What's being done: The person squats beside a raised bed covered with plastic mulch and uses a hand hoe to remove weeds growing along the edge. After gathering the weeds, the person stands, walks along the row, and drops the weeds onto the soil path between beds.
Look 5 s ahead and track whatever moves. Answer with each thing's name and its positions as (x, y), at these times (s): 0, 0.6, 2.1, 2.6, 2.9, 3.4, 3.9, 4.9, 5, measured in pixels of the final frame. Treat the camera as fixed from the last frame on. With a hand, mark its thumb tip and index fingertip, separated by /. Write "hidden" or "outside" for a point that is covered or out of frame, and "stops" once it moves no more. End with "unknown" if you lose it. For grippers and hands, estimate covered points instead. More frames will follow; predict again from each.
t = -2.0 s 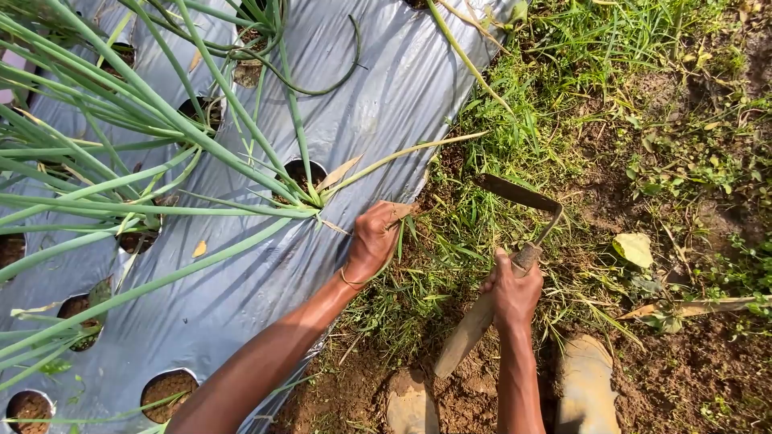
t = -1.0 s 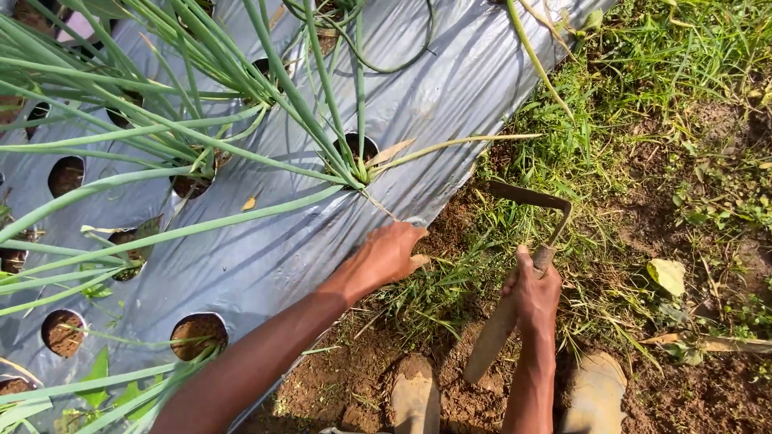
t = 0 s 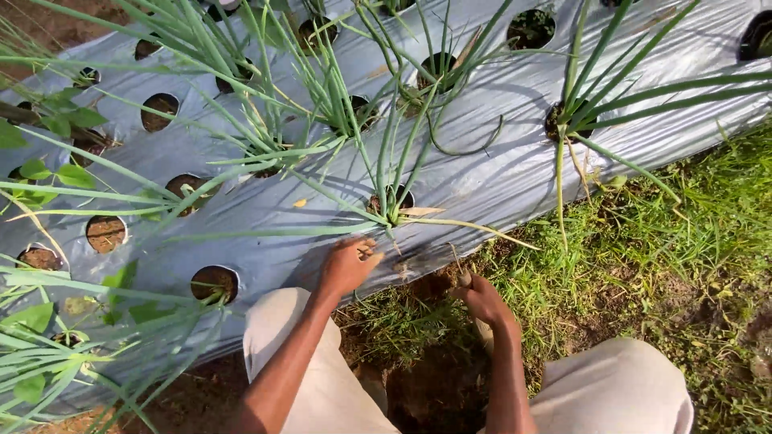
hand hoe with wooden handle: (464, 277) (429, 299) stops
long yellowed onion leaf: (470, 224) (459, 224) (490, 246) (491, 234) (488, 233) (489, 243) (470, 274) (433, 333) (433, 333)
left hand: (380, 264)/(372, 252) (388, 246)/(384, 235) (395, 234)/(394, 229) (397, 236)/(394, 242) (395, 235)/(394, 237) (390, 233)/(391, 230) (392, 235)/(392, 232) (397, 307)/(392, 290) (398, 315)/(395, 291)
right hand: (452, 294)/(451, 296) (453, 242)/(456, 235) (418, 255)/(417, 245) (423, 228)/(418, 224) (419, 229)/(415, 228) (415, 228)/(412, 229) (414, 286)/(409, 279) (404, 228)/(402, 218) (406, 224)/(406, 221)

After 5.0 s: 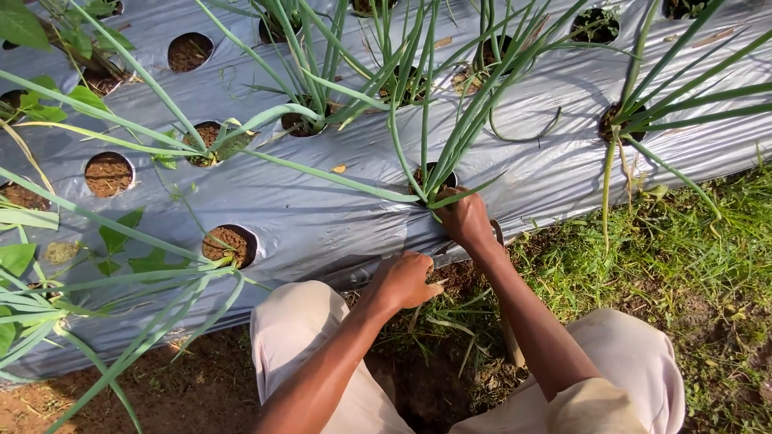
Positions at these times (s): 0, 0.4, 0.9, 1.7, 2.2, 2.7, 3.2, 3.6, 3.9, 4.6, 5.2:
hand hoe with wooden handle: (504, 293) (504, 293) (504, 293) (504, 293) (504, 293) (504, 293) (504, 293) (504, 293) (504, 293) (504, 293) (518, 269)
left hand: (431, 294)/(427, 270) (416, 269)/(415, 264) (422, 244)/(414, 242) (411, 225)/(409, 233) (414, 228)/(408, 231) (414, 231)/(406, 229) (414, 226)/(409, 231) (428, 241)/(418, 241) (418, 246)/(414, 244) (414, 238)/(413, 241) (436, 280)/(441, 275)
right hand: (435, 206)/(434, 203) (441, 208)/(437, 205) (442, 211)/(434, 208) (427, 277)/(417, 278) (447, 201)/(448, 194) (442, 200)/(445, 204) (433, 270)/(426, 276) (432, 281)/(425, 280) (425, 272)/(421, 271) (461, 267)/(466, 263) (499, 284)/(517, 266)

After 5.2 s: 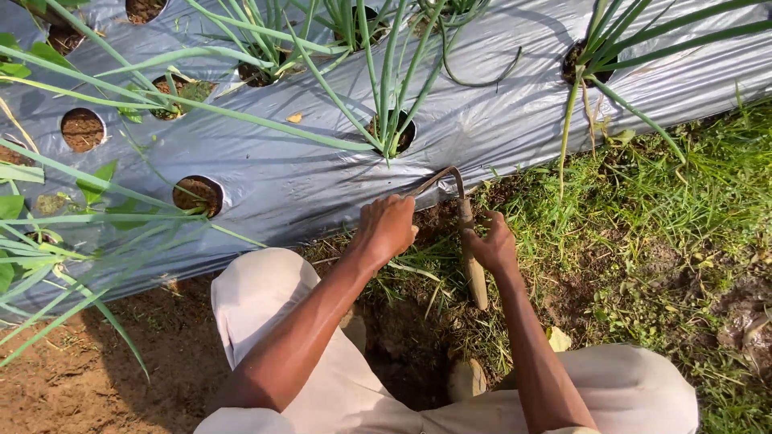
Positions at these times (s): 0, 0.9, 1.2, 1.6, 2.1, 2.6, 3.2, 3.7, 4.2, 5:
hand hoe with wooden handle: (466, 215) (510, 263) (525, 275) (592, 264) (536, 279) (535, 287) (574, 292) (565, 289) (569, 289) (529, 279)
bunch of grassy weeds: (410, 270) (410, 270) (410, 270) (410, 270) (473, 266) (476, 255) (468, 249) (470, 251) (477, 234) (478, 242)
left hand: (396, 228)/(403, 224) (413, 220)/(412, 179) (431, 196)/(439, 183) (453, 211)/(463, 213) (507, 247)/(495, 234) (459, 246)/(479, 244) (444, 246)/(469, 246) (453, 251)/(473, 244) (459, 238)/(477, 228) (476, 246)/(479, 237)
right hand: (463, 233)/(484, 217) (466, 251)/(466, 245) (474, 259)/(476, 254) (541, 265)/(551, 264) (496, 281)/(495, 283) (492, 278)/(491, 284) (523, 277)/(518, 280) (519, 276)/(513, 278) (518, 271)/(514, 274) (474, 272)/(471, 274)

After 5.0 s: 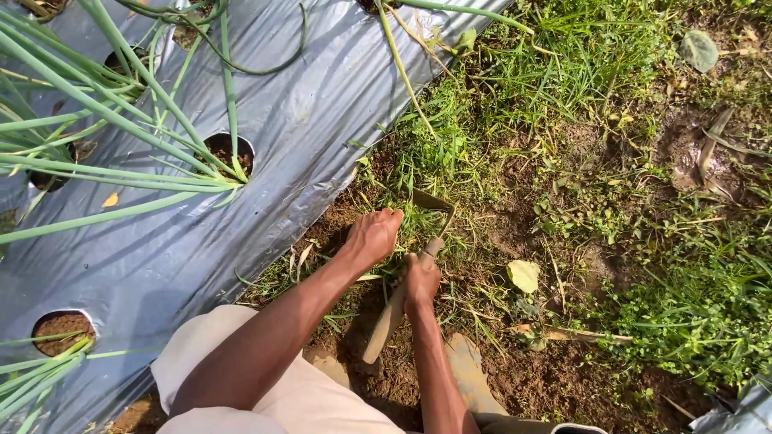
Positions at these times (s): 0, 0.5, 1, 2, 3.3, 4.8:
hand hoe with wooden handle: (432, 250) (435, 250) (445, 245) (464, 247) (458, 245) (447, 245)
bunch of grassy weeds: (408, 223) (415, 228) (403, 227) (415, 237) (414, 238) (414, 244)
left hand: (393, 234)/(396, 222) (402, 222)/(416, 218) (386, 236)/(394, 231) (375, 239)/(403, 221) (384, 248)/(397, 238) (409, 273)/(406, 252)
right hand: (410, 258)/(409, 262) (421, 261)/(420, 267) (428, 256)/(428, 265) (449, 260)/(447, 270) (438, 252)/(435, 263) (432, 258)/(433, 268)

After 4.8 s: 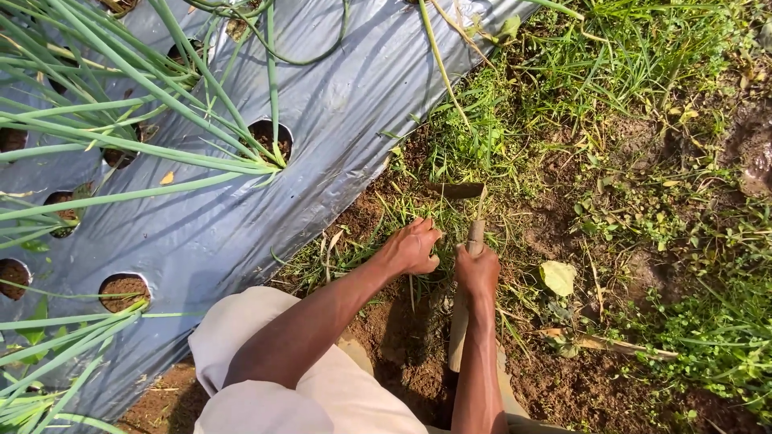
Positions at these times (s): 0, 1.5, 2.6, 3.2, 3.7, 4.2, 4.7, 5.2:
hand hoe with wooden handle: (475, 236) (458, 262) (478, 248) (474, 236) (493, 239) (484, 235) stops
bunch of grassy weeds: (439, 231) (421, 230) (333, 267) (401, 218) (408, 215) (417, 231) (413, 220) (414, 228)
left hand: (434, 262)/(433, 241) (399, 221)/(408, 233) (307, 277)/(323, 286) (381, 223)/(383, 195) (400, 200)/(397, 191) (404, 217)/(411, 206) (408, 202)/(396, 207) (405, 221)/(400, 217)
right hand: (459, 249)/(460, 259) (431, 254)/(432, 257) (451, 254)/(451, 256) (452, 239)/(449, 251) (471, 240)/(470, 250) (460, 238)/(461, 248) stops

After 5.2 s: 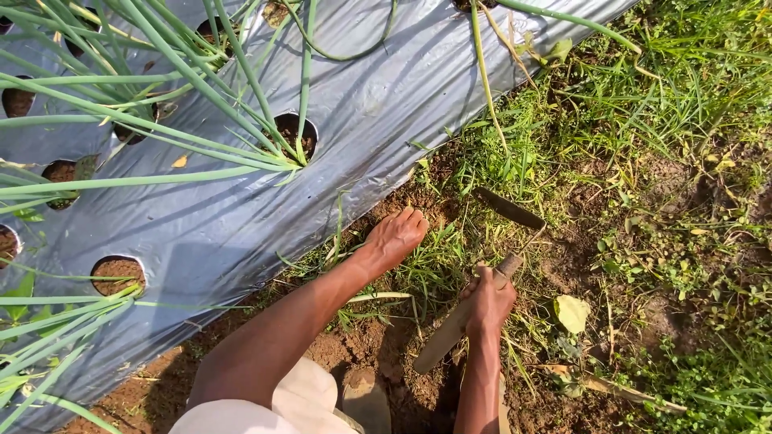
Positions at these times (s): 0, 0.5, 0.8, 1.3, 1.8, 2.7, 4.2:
hand hoe with wooden handle: (508, 266) (506, 267) (509, 267) (510, 267) (510, 269) (510, 273) (443, 306)
bunch of grassy weeds: (431, 245) (426, 242) (429, 241) (432, 243) (428, 243) (422, 254) (409, 271)
left hand: (423, 237)/(416, 231) (419, 219)/(418, 203) (419, 219)/(417, 224) (426, 220)/(418, 231) (420, 213)/(415, 234) (394, 259)/(393, 254) (408, 255)/(410, 266)
right hand: (480, 268)/(482, 277) (479, 270)/(481, 280) (483, 269)/(485, 279) (483, 268)/(484, 278) (485, 270)/(485, 278) (484, 274)/(484, 284) (427, 305)/(423, 311)

